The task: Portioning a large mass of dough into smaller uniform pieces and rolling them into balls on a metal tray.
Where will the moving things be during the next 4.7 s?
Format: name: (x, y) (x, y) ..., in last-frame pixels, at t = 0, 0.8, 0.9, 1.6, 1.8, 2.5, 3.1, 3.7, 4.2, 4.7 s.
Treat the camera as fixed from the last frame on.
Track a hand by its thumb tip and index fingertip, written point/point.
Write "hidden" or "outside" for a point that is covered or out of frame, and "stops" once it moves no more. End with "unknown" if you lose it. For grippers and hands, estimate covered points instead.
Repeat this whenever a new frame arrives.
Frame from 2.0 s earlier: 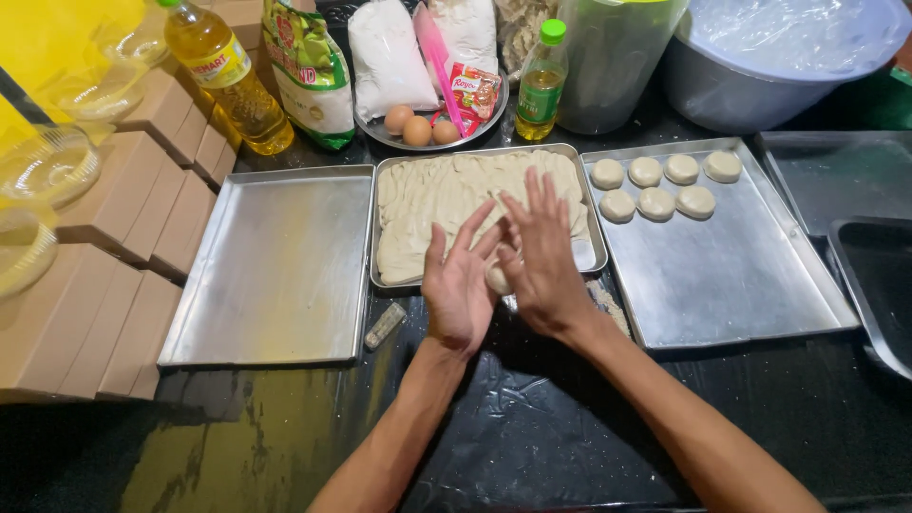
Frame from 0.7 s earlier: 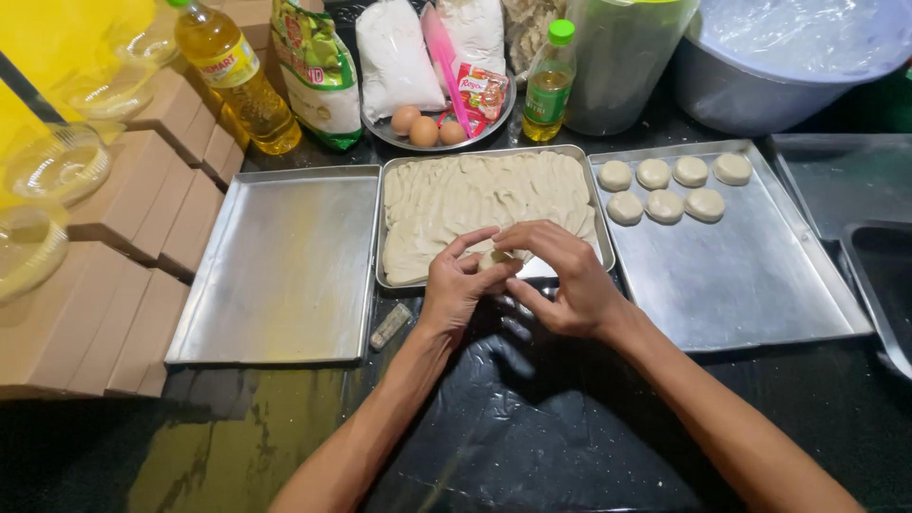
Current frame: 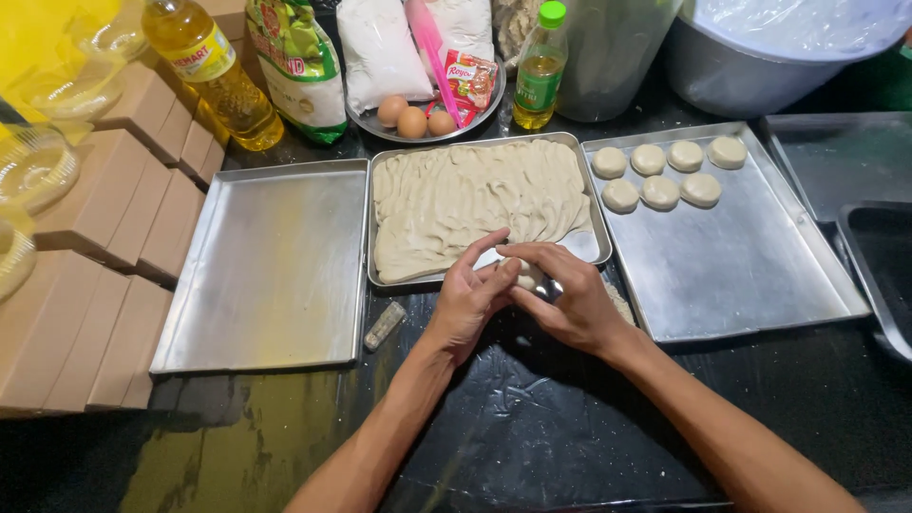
small piece of dough: (526, 276) (517, 280) (515, 281) (513, 274) (517, 274) (530, 258) (536, 264) (499, 267) (506, 267) (513, 265)
left hand: (512, 265)/(508, 230) (529, 284)/(513, 242) (528, 282)/(511, 240) (512, 273)/(521, 266) (507, 266)/(528, 265) (462, 248)/(495, 260) (464, 251)/(494, 259) (495, 263)/(504, 252) (475, 254)/(504, 258) (477, 257)/(505, 261)
right hand: (514, 292)/(510, 251) (523, 295)/(501, 262) (519, 292)/(498, 263) (509, 312)/(497, 238) (522, 295)/(505, 244) (550, 239)/(514, 245) (528, 259)/(514, 246) (525, 300)/(494, 235) (502, 302)/(514, 218) (517, 276)/(508, 246)

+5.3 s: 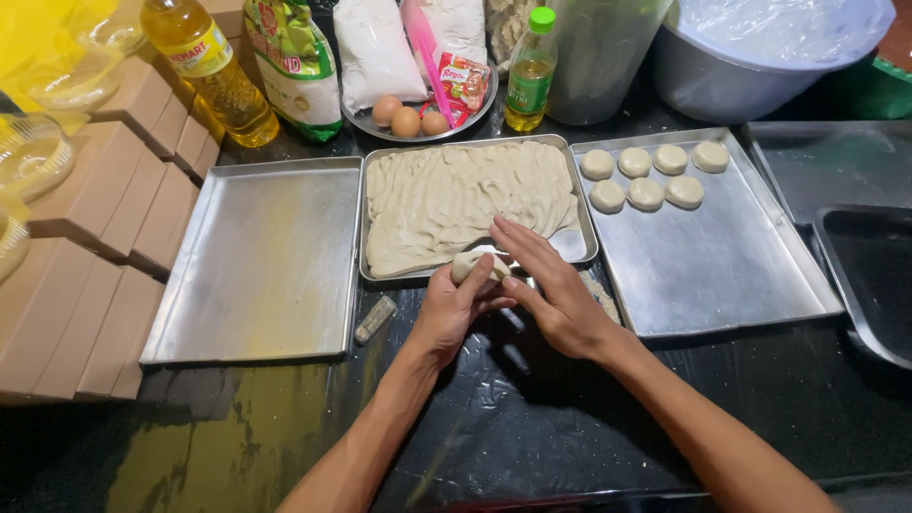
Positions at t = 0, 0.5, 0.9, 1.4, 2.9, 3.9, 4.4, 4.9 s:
small piece of dough: (477, 265) (482, 280) (467, 296) (461, 288) hidden hidden hidden (518, 293)
left hand: (485, 257)/(501, 260) (471, 249)/(496, 271) (457, 244)/(470, 284) (454, 242)/(479, 274) (425, 239)/(512, 237) (470, 236)/(552, 220) (398, 219)/(478, 194) (492, 250)/(560, 237)
right hand: (508, 285)/(492, 229) (521, 259)/(503, 240) (525, 256)/(507, 241) (524, 257)/(506, 244) (485, 297)/(480, 259) (452, 269)/(457, 199) (455, 289)/(446, 220) (520, 253)/(515, 186)

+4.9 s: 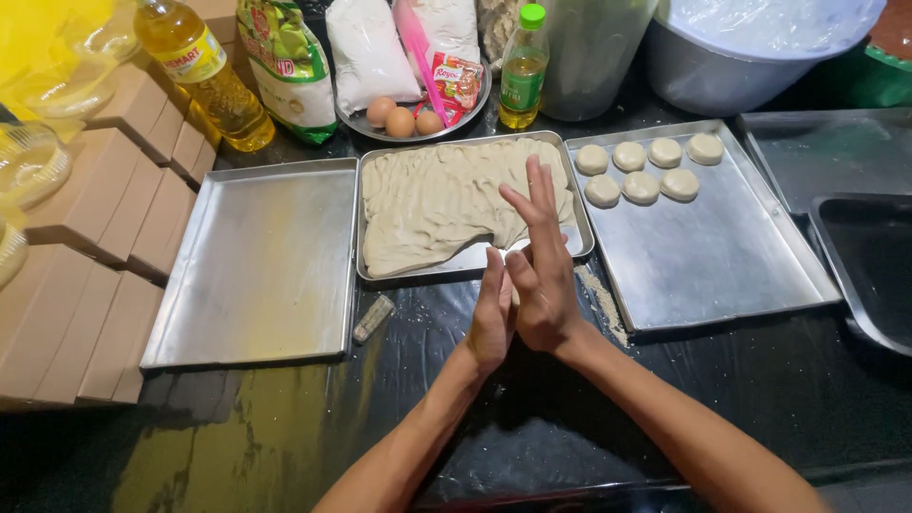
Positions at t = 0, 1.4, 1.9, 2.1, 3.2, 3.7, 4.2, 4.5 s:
small piece of dough: (513, 292) hidden hidden hidden (511, 281) (485, 250) (499, 248) (495, 251)
left hand: (486, 250)/(555, 235) (381, 225)/(454, 193) (438, 233)/(502, 217) (397, 228)/(466, 195) (495, 248)/(538, 237) (494, 241)/(474, 209) (514, 255)/(487, 215) (514, 263)/(481, 211)
right hand: (513, 252)/(507, 186) (430, 329)/(432, 245) (479, 248)/(496, 185) (441, 312)/(448, 228) (500, 234)/(510, 169) (494, 283)/(483, 211) (500, 270)/(483, 224) (498, 275)/(473, 226)

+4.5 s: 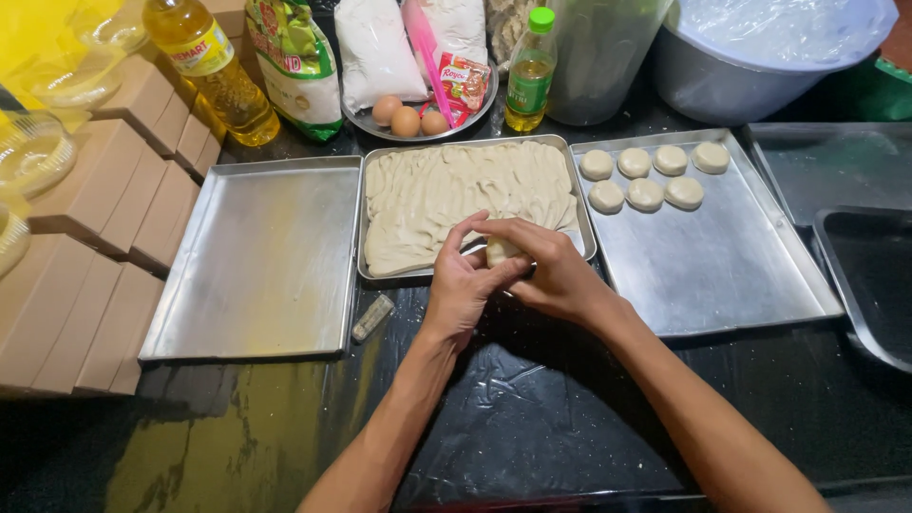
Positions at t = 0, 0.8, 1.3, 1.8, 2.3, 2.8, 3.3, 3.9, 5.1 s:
small piece of dough: (502, 252) (505, 257) (513, 265) (505, 271) (509, 261) stops
left hand: (520, 264)/(488, 212) (508, 248)/(482, 217) (522, 265)/(491, 213) (505, 247)/(484, 212) (525, 272)/(490, 215) (514, 261)/(486, 213) (516, 256)/(488, 212) (529, 277)/(486, 211) (524, 279)/(483, 208)
right hand: (504, 276)/(480, 227) (494, 275)/(491, 241) (491, 287)/(481, 247) (486, 298)/(475, 244) (493, 289)/(477, 244) (488, 294)/(474, 236) (488, 283)/(491, 249) (491, 286)/(475, 244) (493, 291)/(486, 263)

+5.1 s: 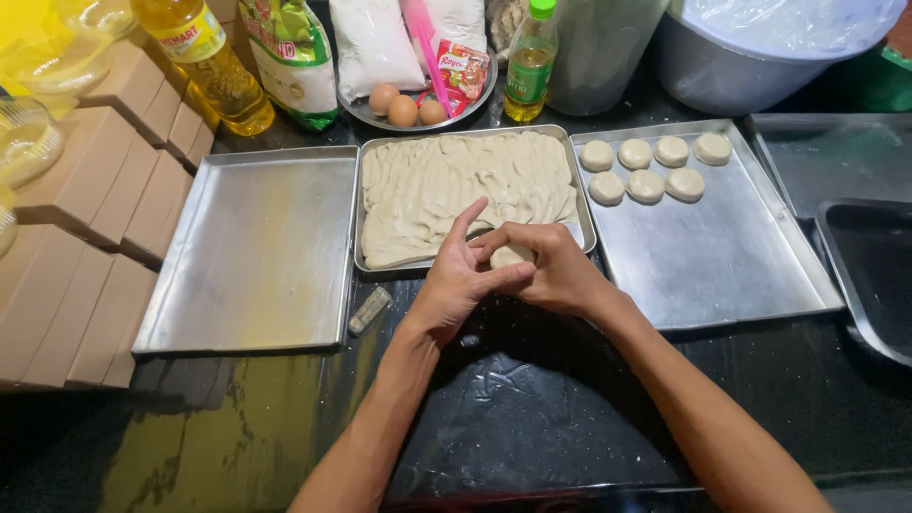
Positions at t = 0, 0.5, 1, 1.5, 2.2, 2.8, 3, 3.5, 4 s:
small piece of dough: (510, 258) (510, 261) (497, 258) (489, 247) (490, 250) (487, 254) (506, 246) (509, 252) (506, 259)
left hand: (524, 272)/(483, 200) (500, 239)/(484, 202) (472, 218)/(482, 203) (458, 217)/(471, 201) (457, 209)/(476, 202) (465, 213)/(455, 200) (501, 231)/(473, 201) (526, 272)/(485, 205) (524, 267)/(483, 201)
right hand: (493, 284)/(486, 256) (483, 292)/(477, 253) (494, 273)/(477, 233) (501, 239)/(483, 224) (491, 286)/(469, 210) (493, 275)/(477, 227) (489, 266)/(501, 220) (492, 271)/(496, 239) (490, 279)/(483, 251)

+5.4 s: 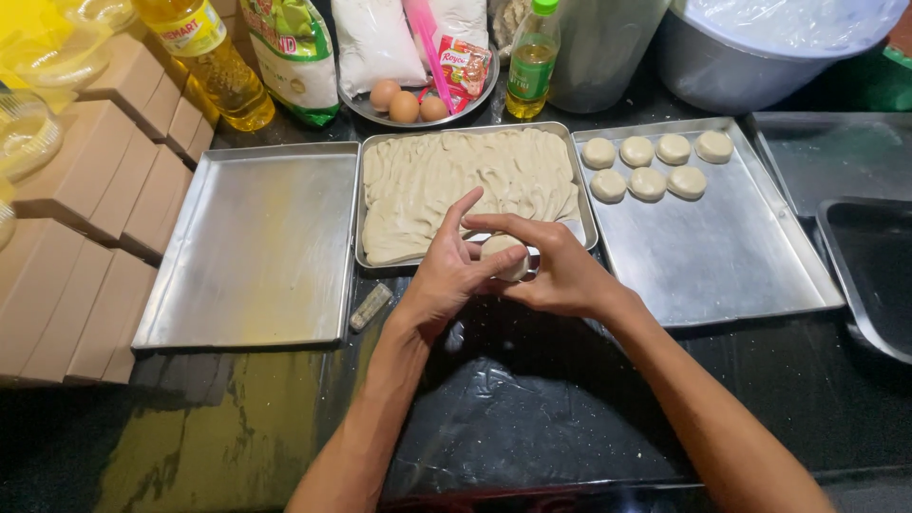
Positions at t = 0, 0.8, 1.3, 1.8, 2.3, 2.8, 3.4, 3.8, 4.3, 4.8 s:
left hand: (515, 253)/(478, 193) (516, 244)/(484, 199) (494, 223)/(480, 196) (525, 265)/(483, 195) (466, 209)/(476, 191) (463, 206)/(488, 201) (469, 205)/(487, 209) (504, 235)/(476, 195) (522, 260)/(482, 198) (477, 214)/(481, 198)
right hand: (487, 287)/(470, 224) (487, 284)/(479, 241) (485, 267)/(492, 230) (494, 281)/(488, 253) (483, 285)/(477, 240) (485, 282)/(476, 216) (485, 270)/(485, 232) (485, 285)/(482, 211) (490, 282)/(486, 228) (484, 275)/(486, 235)

